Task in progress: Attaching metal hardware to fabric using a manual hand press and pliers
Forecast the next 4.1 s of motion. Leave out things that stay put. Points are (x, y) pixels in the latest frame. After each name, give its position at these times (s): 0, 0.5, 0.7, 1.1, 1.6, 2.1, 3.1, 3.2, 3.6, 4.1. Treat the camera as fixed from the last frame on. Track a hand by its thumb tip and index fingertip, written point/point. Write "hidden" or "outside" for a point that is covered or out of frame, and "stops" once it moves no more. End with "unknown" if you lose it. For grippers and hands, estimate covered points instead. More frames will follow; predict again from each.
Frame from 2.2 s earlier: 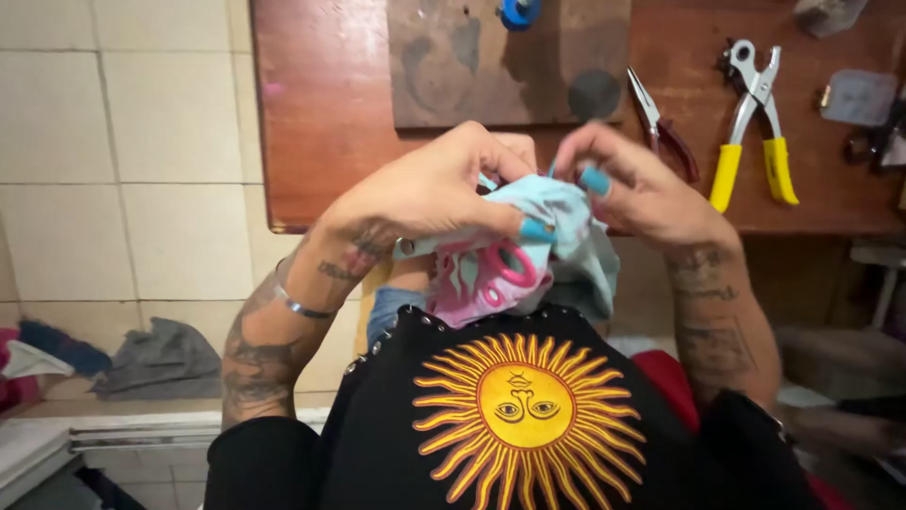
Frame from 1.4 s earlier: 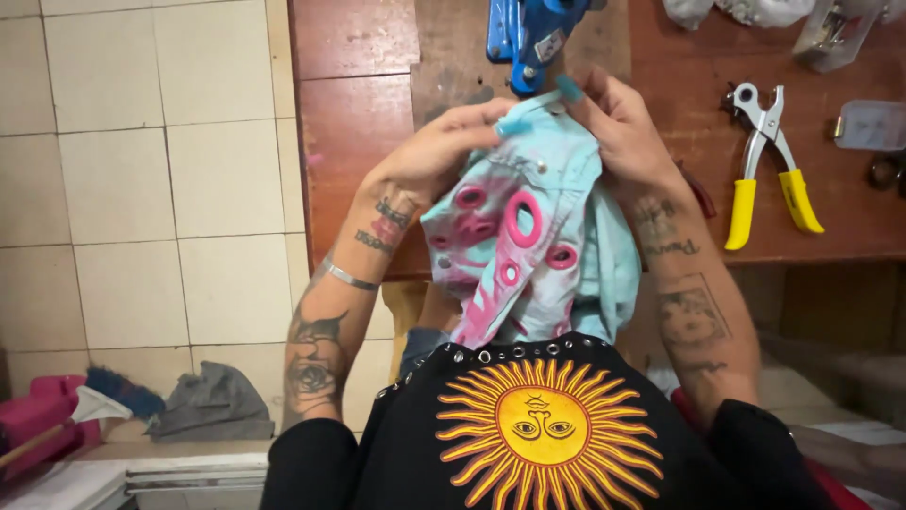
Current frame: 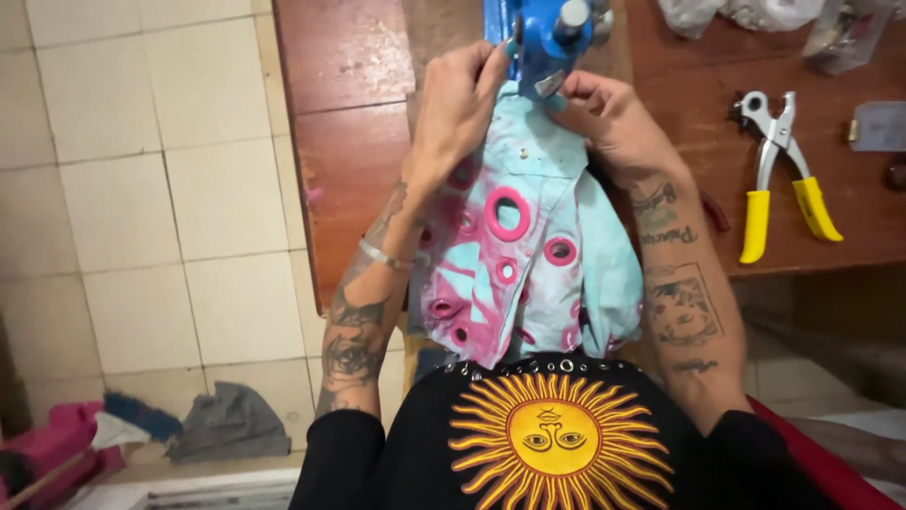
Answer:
left hand: (506, 44)/(485, 90) (496, 96)/(493, 89) (495, 87)/(489, 80) (501, 60)/(492, 68) (457, 70)/(454, 76) (509, 71)/(497, 91) (452, 108)/(458, 103) (483, 94)/(467, 60) (462, 125)/(490, 91) (499, 163)/(512, 151)
right hand: (546, 108)/(553, 106) (556, 72)/(550, 70) (553, 61)/(561, 77) (574, 76)/(587, 26) (555, 101)/(573, 128) (568, 72)/(560, 102) (591, 117)/(572, 101) (568, 139)/(561, 106) (578, 157)/(572, 132) (572, 198)/(551, 166)

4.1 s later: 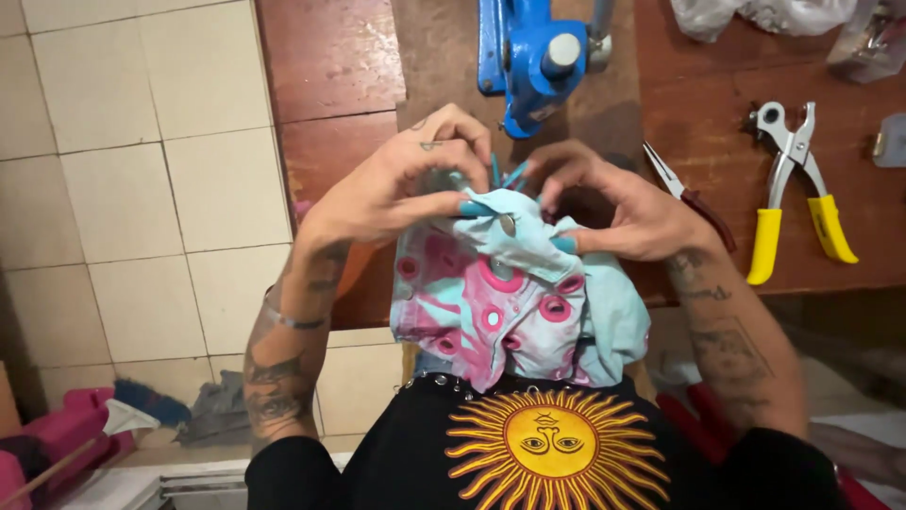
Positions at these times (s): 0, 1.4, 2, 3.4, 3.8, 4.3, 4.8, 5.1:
light blue and pink garment with grommets: (517, 290) (505, 270) (515, 277) (505, 230) (513, 242) (517, 250) (518, 246) (517, 240)
left hand: (479, 213)/(494, 196) (465, 317)/(494, 319) (474, 182)/(493, 187) (470, 46)/(468, 16) (483, 110)/(472, 123) (490, 96)/(479, 106) (484, 82)/(473, 95) (460, 96)/(445, 99)
right hand: (560, 241)/(538, 206) (605, 343)/(572, 342) (568, 218)/(541, 194) (562, 48)/(549, 50) (560, 72)/(562, 55) (533, 119)/(536, 113) (542, 96)/(552, 121) (545, 79)/(529, 109)

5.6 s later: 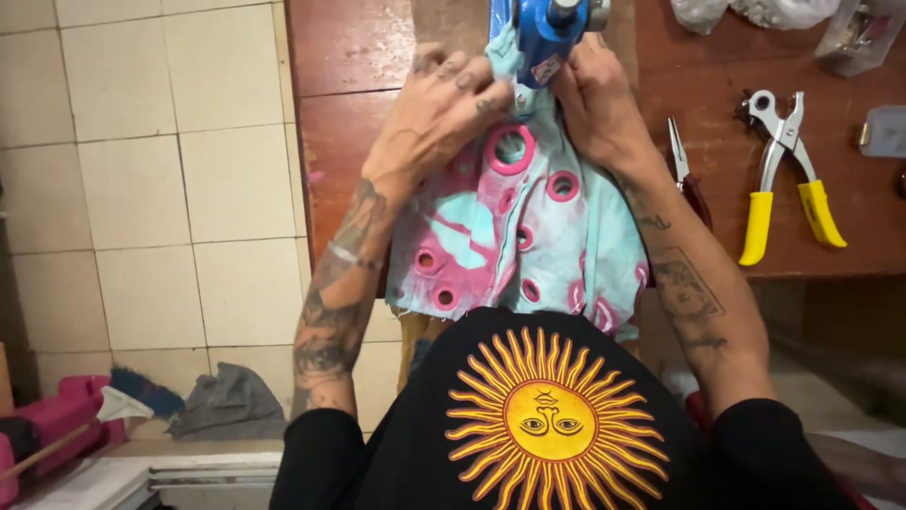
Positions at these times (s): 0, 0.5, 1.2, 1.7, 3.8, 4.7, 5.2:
light blue and pink garment with grommets: (520, 210) (521, 213) (523, 210) (528, 221) (496, 228) (499, 220) (515, 223)
left hand: (493, 102)/(498, 93) (488, 107)/(500, 71) (495, 82)/(477, 82) (520, 116)/(524, 84) (516, 106)/(518, 85) (512, 118)/(511, 96) (497, 89)/(487, 74)
right hand: (555, 58)/(567, 83) (551, 65)/(549, 81) (569, 55)/(576, 79) (568, 55)/(571, 84) (669, 234)/(706, 197) unknown

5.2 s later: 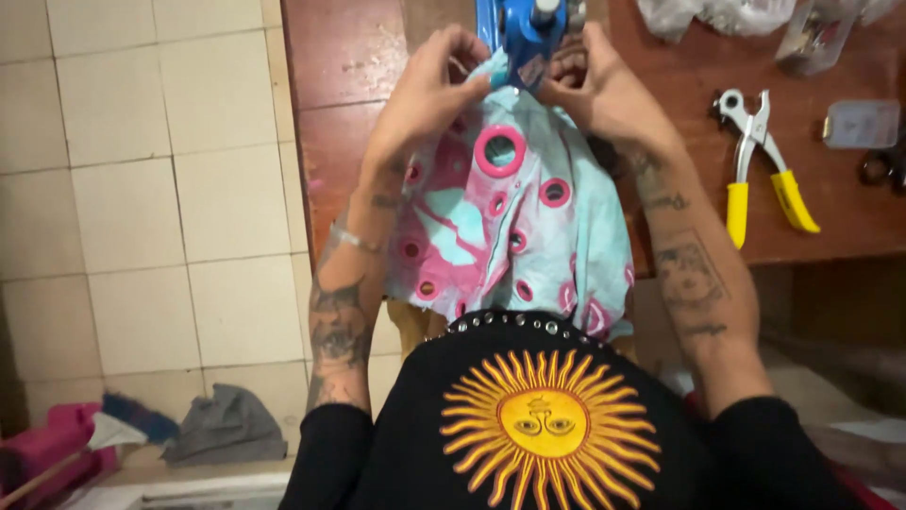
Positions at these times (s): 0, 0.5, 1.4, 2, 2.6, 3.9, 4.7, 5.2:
light blue and pink garment with grommets: (512, 205) (509, 200) (509, 280) (524, 355) (542, 278) (554, 235) (543, 239) (538, 244)
left hand: (491, 76)/(481, 62) (486, 71)/(479, 60) (520, 200)/(522, 195) (521, 288)/(506, 291) (510, 201)/(516, 196) (499, 180)/(484, 198) (490, 180)/(480, 199) (488, 185)/(477, 204)
right hand: (532, 76)/(547, 50) (526, 61)/(528, 44) (549, 149)/(558, 125) (560, 241)/(562, 244) (567, 171)/(572, 160) unknown

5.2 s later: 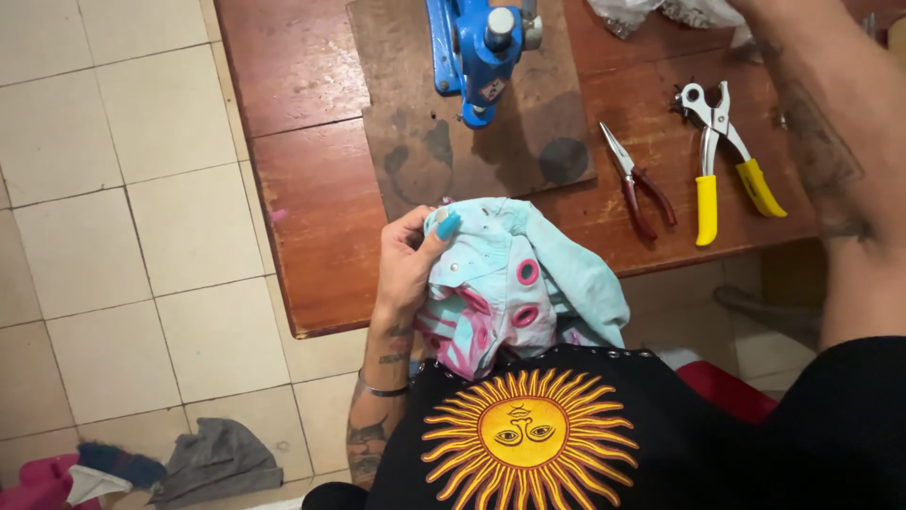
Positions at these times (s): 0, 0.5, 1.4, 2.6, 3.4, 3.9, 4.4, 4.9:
red-handled needle-nose pliers: (631, 176) (631, 176) (631, 176) (622, 67) (597, 44) (613, 52) (611, 67) (608, 69)
left hand: (453, 225)/(444, 243) (447, 230)/(444, 245) (451, 231)/(444, 244) (443, 231)/(445, 233) stops

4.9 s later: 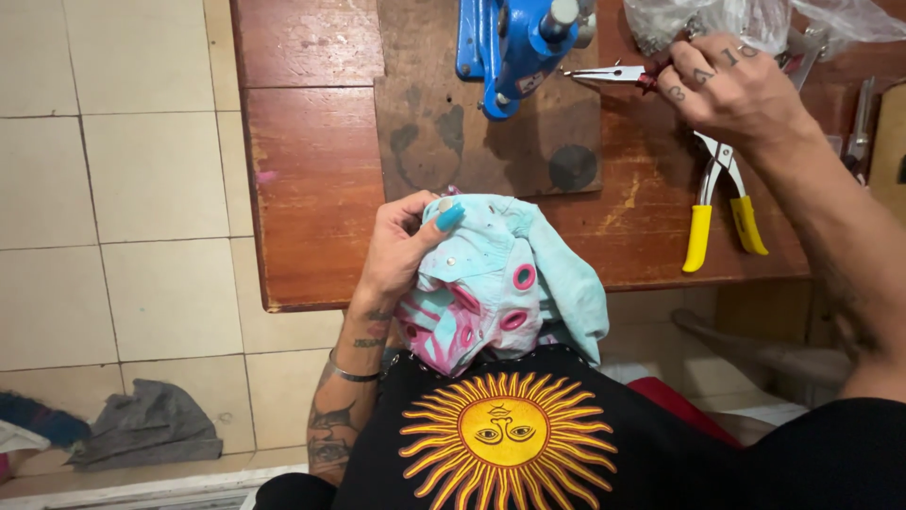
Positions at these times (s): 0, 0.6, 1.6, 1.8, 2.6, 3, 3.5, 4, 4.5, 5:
red-handled needle-nose pliers: (646, 76) (650, 79) (686, 33) (764, 79) (734, 278) (728, 321) (598, 336) (599, 329) (669, 270) (659, 210)
small silver rivet: (568, 74) (568, 74) (568, 74) (568, 74) (573, 160) (578, 243) (539, 280) (533, 274) (613, 217) (570, 183)
left hand: (454, 216)/(454, 223) (457, 218)/(456, 223) (486, 250)/(480, 248) (554, 221)/(519, 229) (626, 64)/(619, 76) (587, 246)/(590, 250) (534, 275)/(548, 277) (530, 272)/(540, 272) (487, 203)/(469, 170) (533, 299)/(533, 290)
right hand: (675, 54)/(678, 73) (673, 66)/(682, 80) (656, 35)/(658, 52) (729, 72)/(720, 96) (716, 266)/(698, 260) (687, 316)/(766, 331) (589, 355)/(634, 382) (586, 347)/(626, 368) (653, 282)/(676, 285) (653, 217)/(681, 219)

